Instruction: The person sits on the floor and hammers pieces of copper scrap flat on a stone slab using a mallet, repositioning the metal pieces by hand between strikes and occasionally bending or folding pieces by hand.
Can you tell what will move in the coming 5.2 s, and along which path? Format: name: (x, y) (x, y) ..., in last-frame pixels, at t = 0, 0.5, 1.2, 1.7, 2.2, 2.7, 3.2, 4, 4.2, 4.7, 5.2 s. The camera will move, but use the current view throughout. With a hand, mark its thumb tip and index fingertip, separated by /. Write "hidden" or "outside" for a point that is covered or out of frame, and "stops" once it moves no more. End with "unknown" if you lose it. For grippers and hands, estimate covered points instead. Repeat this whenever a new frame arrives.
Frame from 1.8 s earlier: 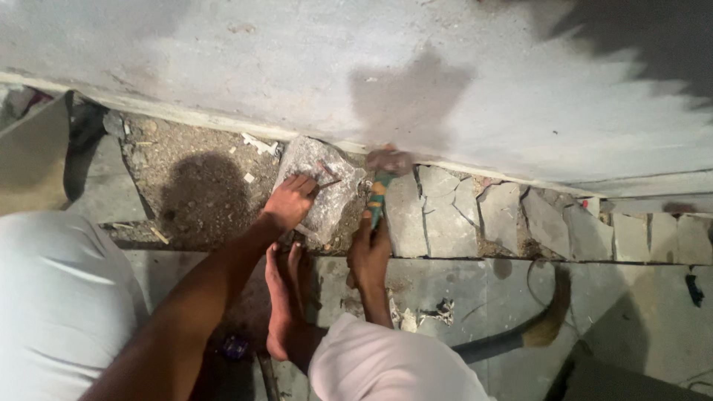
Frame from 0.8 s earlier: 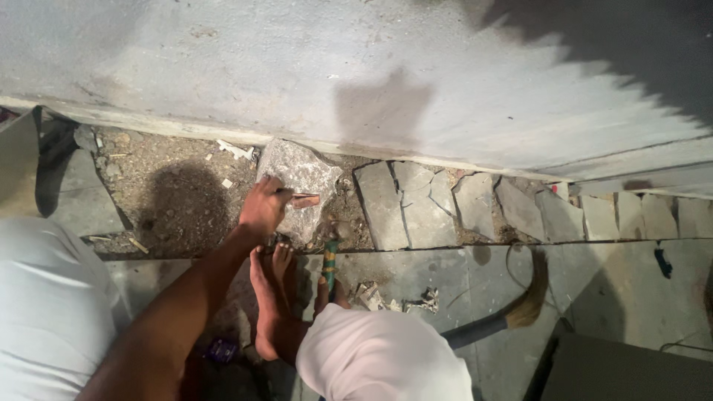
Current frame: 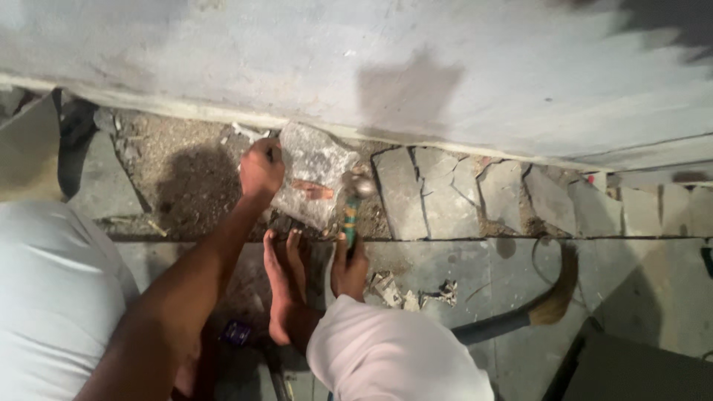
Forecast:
hammer with green and yellow handle: (351, 214) (334, 196) (359, 272) (339, 209) (331, 210) (345, 219) (362, 204) (340, 220) (336, 210) stops
left hand: (275, 147)/(278, 144) (292, 160)/(289, 153) (296, 194)/(313, 184) (301, 199)/(311, 183) (301, 196)/(308, 179) (300, 208)/(308, 183) (304, 207)/(307, 192) (298, 208)/(306, 191) stops
right hand: (342, 238)/(349, 236) (330, 216)/(331, 225) (279, 249)/(284, 251) (333, 228)/(335, 233) (327, 233)/(333, 235) (332, 236)/(337, 238) (353, 231)/(352, 233) (328, 242)/(337, 237) (329, 231)/(335, 236) (328, 239)/(333, 243) (330, 238)/(334, 245)

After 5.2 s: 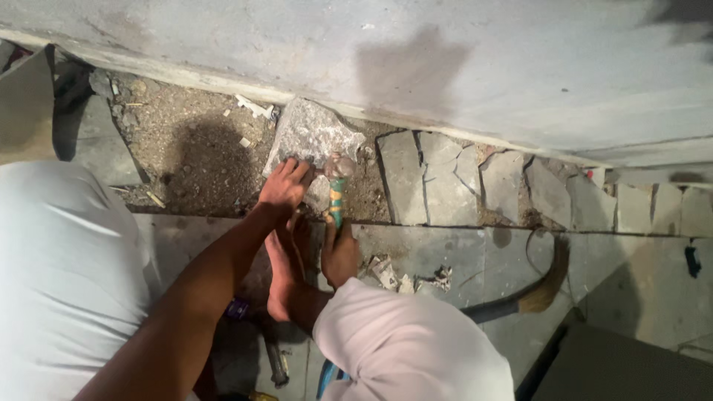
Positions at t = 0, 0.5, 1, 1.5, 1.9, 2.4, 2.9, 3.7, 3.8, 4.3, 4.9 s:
hammer with green and yellow handle: (336, 195) (341, 198) (340, 241) (369, 188) (347, 172) (336, 180) (342, 219) (356, 196) (351, 196) (355, 190) (336, 181)
flat copper strip: (317, 172) (321, 172) (317, 145) (313, 155) (315, 155) (313, 156) (318, 171) (317, 162) stops
left hand: (299, 189)/(309, 170) (300, 192)/(309, 170) (311, 155)/(317, 143) (290, 160)/(293, 131) (301, 162)/(282, 122) (306, 156)/(281, 125) (303, 173)/(312, 164) (295, 198)/(316, 156) (299, 184)/(316, 154) (295, 194)/(310, 161) (300, 192)/(312, 163)
right hand: (331, 218)/(334, 225) (333, 217)/(337, 219) (328, 218)/(332, 220) (330, 214)/(333, 215) (340, 194)/(340, 196) (327, 197)/(334, 203) (327, 216)/(329, 223) (342, 221)/(340, 227) (336, 217)/(338, 221) (342, 214)/(344, 218) (331, 200)/(334, 210)

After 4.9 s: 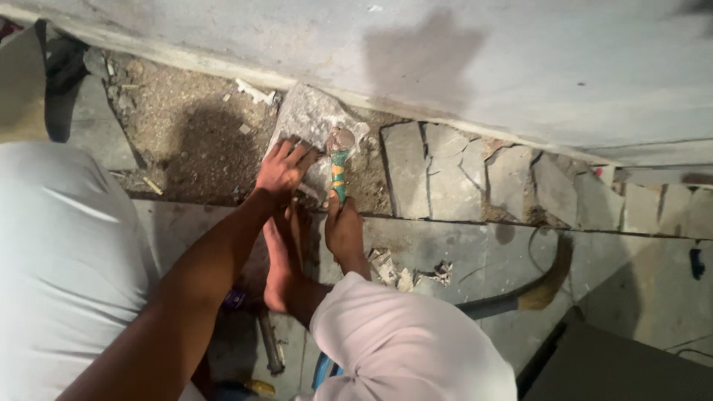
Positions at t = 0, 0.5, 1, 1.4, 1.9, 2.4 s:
hammer with green and yellow handle: (338, 172) (338, 175) (337, 173) (370, 191) (343, 203) (354, 195)
flat copper strip: (321, 155) (322, 153) (321, 152) (320, 153) (325, 140) (321, 138)
left hand: (300, 182)/(314, 153) (301, 176)/(317, 151) (303, 170)/(313, 148) (302, 172)/(313, 153) (307, 150)/(324, 138) (308, 130)/(309, 136)
right hand: (331, 191)/(335, 202) (332, 194)/(333, 205) (330, 195)/(334, 202) (344, 204)/(344, 207) (331, 212)/(332, 219) (324, 202)/(324, 210)

